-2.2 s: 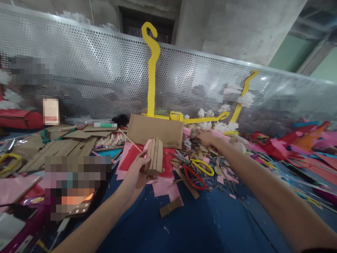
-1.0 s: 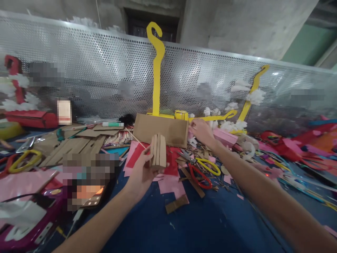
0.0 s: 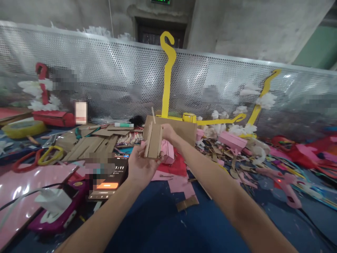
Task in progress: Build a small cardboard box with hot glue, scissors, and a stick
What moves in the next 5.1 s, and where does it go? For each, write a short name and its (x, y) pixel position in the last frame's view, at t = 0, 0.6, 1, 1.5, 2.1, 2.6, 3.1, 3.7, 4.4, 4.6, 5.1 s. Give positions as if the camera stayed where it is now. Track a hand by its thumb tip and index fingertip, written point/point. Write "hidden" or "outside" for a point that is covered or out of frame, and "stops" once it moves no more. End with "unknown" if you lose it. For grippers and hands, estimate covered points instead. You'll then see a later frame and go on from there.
small faceted brown cardboard box: (153, 141) (158, 145) (168, 149) (172, 152) (173, 156) (175, 155) (179, 157) (184, 161) (187, 167) (188, 169) (184, 163)
thin wooden stick: (154, 119) (211, 149) (215, 159) (212, 158) (207, 160) (207, 159) (206, 163) (209, 157) (213, 153) (214, 152) (212, 156)
left hand: (148, 145)/(153, 143) (153, 148)/(157, 146) (163, 151)/(166, 146) (174, 155)/(169, 151) (173, 157)/(169, 152) (176, 157)/(174, 151) (179, 159)/(180, 155) (182, 165)/(184, 161) (187, 169)/(188, 162) (188, 171)/(189, 162) (184, 165)/(184, 158)
right hand: (150, 130)/(151, 128) (200, 140)/(196, 144) (213, 150)/(210, 152) (225, 160)/(220, 159) (222, 160)/(217, 162) (223, 160)/(218, 160) (221, 162)/(217, 164) (223, 159)/(219, 160) (225, 156)/(222, 156) (226, 156)/(222, 155) (223, 159)/(218, 159)

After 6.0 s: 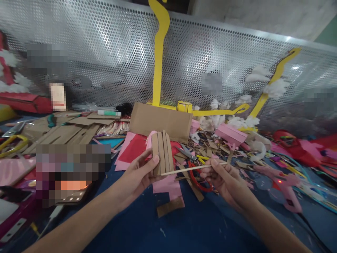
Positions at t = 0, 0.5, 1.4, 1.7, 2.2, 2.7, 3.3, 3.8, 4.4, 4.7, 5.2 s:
small faceted brown cardboard box: (162, 154) (171, 170) (159, 165) (163, 170) (164, 173) (164, 169) (162, 163) stops
thin wooden stick: (194, 168) (203, 152) (209, 162) (209, 162) (209, 162) (209, 160) (208, 162) stops
left hand: (161, 157)/(161, 149) (170, 172)/(173, 159) (165, 174)/(166, 153) (165, 178)/(170, 155) (166, 180)/(173, 159) (166, 177)/(171, 157) (170, 171)/(164, 156) (166, 163)/(162, 152) stops
right hand: (212, 162)/(208, 165) (224, 155)/(217, 153) (232, 153)/(228, 158) (232, 154)/(225, 158) (231, 155)/(223, 159) (232, 155)/(223, 156) (229, 154)/(221, 159) (231, 154)/(222, 157) (231, 155)/(224, 158) (230, 156)/(223, 158) (229, 156)/(221, 159)

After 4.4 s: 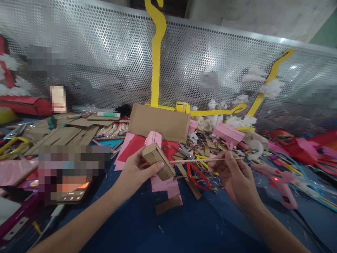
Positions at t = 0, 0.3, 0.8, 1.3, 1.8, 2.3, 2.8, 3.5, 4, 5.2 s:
small faceted brown cardboard box: (159, 162) (159, 162) (159, 163) (160, 163) (160, 165) (160, 162) (161, 164) (161, 167) (163, 170) (162, 171)
thin wooden stick: (205, 160) (206, 161) (204, 162) (204, 161) (202, 163) (206, 164) (204, 164) (205, 164) (204, 158) (199, 159)
left hand: (163, 162)/(158, 151) (162, 162)/(159, 151) (162, 162)/(159, 149) (162, 161)/(160, 149) (164, 163)/(163, 151) (163, 162)/(158, 150) (163, 160)/(160, 152) (163, 161)/(162, 152) (164, 164)/(165, 155) (163, 162)/(164, 157)
right hand: (226, 153)/(219, 156) (224, 154)/(218, 157) (224, 154)/(216, 157) (225, 155)/(217, 157) (223, 157)/(213, 158) (224, 161)/(212, 159) (220, 159)/(212, 163) (220, 160)/(213, 160) (225, 155)/(214, 157) (214, 158)/(205, 159)

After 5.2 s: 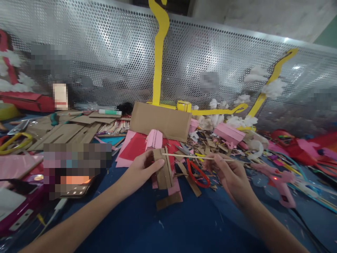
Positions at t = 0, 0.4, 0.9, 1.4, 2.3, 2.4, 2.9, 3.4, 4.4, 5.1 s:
small faceted brown cardboard box: (163, 169) (162, 165) (160, 158) (160, 158) (158, 160) (156, 160) (154, 167) (152, 158) (153, 165) (147, 170)
thin wooden stick: (199, 157) (200, 164) (200, 164) (200, 165) (202, 165) (202, 165) (203, 166) (203, 166) (204, 153) (200, 156)
left hand: (164, 160)/(165, 155) (164, 160)/(165, 150) (165, 163)/(163, 150) (166, 165)/(161, 149) (168, 168)/(160, 154) (168, 169)/(159, 154) (167, 167)/(158, 159) (168, 167)/(159, 154) (153, 146)/(161, 153) (163, 160)/(159, 158)
right hand: (214, 157)/(205, 158) (216, 154)/(210, 157) (215, 156)/(210, 158) (215, 156)/(208, 158) (214, 157)/(207, 159) (214, 157)/(207, 160) (214, 156)/(207, 160) (214, 157)/(207, 160) (225, 151)/(214, 152) (221, 154)/(212, 154)

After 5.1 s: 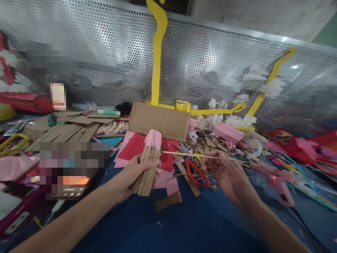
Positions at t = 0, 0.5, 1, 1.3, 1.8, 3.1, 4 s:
small faceted brown cardboard box: (146, 171) (149, 170) (146, 167) (147, 167) (147, 167) (153, 171) (157, 165)
thin wooden stick: (199, 156) (199, 157) (195, 158) (177, 204) stops
red and yellow handled scissors: (196, 167) (196, 167) (196, 167) (196, 168) (198, 165) (230, 146) (189, 177)
left hand: (162, 160)/(157, 158) (164, 159)/(159, 156) (152, 147)/(158, 155) (152, 148)/(158, 154) (154, 148)/(158, 154) (159, 153)/(159, 154) (167, 173)/(162, 159)
right hand: (220, 154)/(211, 154) (220, 154)/(210, 155) (205, 164)/(197, 159) (198, 169)/(197, 157) (207, 174)/(201, 161) (218, 153)/(214, 147) (184, 190)/(195, 187)

